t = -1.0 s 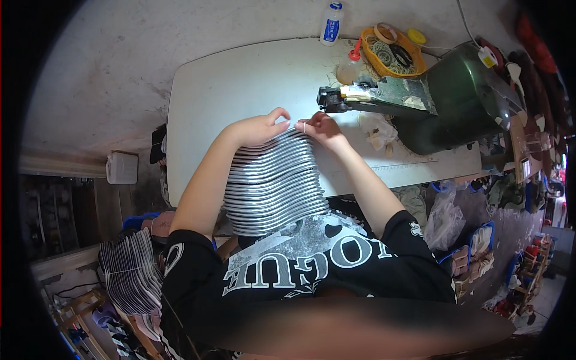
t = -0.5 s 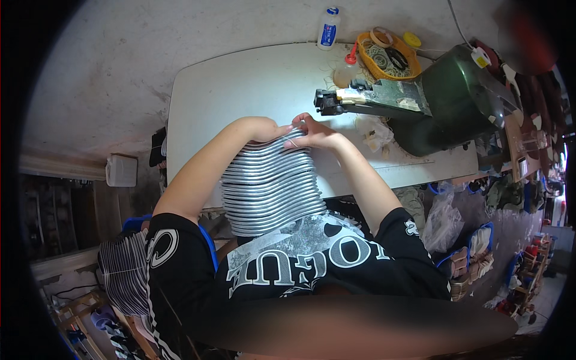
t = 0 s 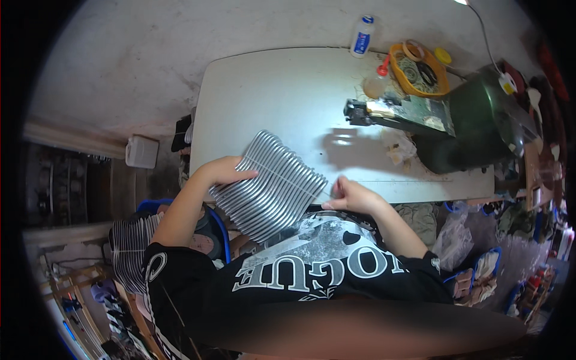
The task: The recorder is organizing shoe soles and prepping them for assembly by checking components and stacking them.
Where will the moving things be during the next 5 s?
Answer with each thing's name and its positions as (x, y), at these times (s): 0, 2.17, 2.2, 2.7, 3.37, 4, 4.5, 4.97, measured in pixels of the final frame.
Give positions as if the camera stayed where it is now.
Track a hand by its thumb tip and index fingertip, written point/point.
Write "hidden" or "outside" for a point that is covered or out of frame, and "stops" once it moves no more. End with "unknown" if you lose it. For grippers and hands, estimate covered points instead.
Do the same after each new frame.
banded bundle of grey-edged insoles: (268, 185) (243, 84) stops
bundle of white and purple-edged insoles: (131, 252) (152, 246) (153, 250) (164, 261) (175, 221) (236, 164) (268, 166) (270, 172)
thin pale rubber band: (130, 251) (143, 233) (143, 236) (164, 221) (197, 182) (226, 139) (271, 166) (277, 209)
left hand: (257, 174)/(249, 168) (119, 264)/(123, 255) (120, 264)/(124, 255) (126, 262)/(140, 248) (174, 253)/(154, 229) (206, 148)/(199, 143) (236, 175)/(225, 165) (314, 156)/(307, 145)
right hand: (322, 208)/(333, 191) (196, 237)/(195, 230) (195, 236)/(195, 230) (161, 208)/(162, 223) (220, 160)/(218, 167) (244, 174)/(232, 153) (266, 176)/(260, 168) (282, 222)/(284, 218)

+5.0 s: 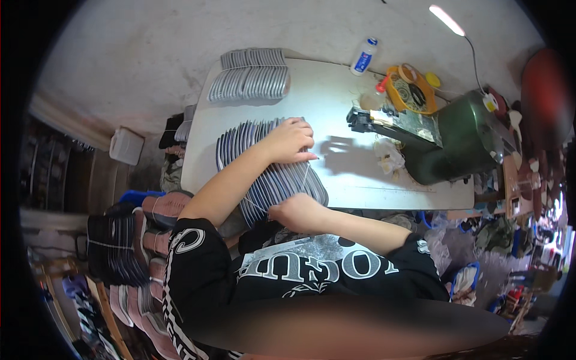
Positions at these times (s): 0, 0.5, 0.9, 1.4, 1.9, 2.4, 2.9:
bundle of white and purple-edged insoles: (268, 171) (267, 166) (263, 164) (272, 160) (261, 157) stops
thin pale rubber band: (270, 210) (274, 223) (303, 205) (322, 99) (322, 99) hidden hidden
pink insole with white rim: hidden hidden hidden (323, 154) (318, 144) (353, 127) (353, 130)
left hand: (314, 158)/(307, 148) (305, 143)/(296, 136) (302, 147)/(294, 139) (243, 132)/(225, 115) (235, 142)/(209, 127) (331, 88)/(333, 84) (343, 90)/(347, 90)
right hand: (277, 222)/(279, 218) (306, 236)/(302, 230) (317, 201)/(313, 199) (321, 169)/(331, 160) (322, 151)/(318, 151) (374, 160)/(360, 156) (390, 130)/(341, 135)

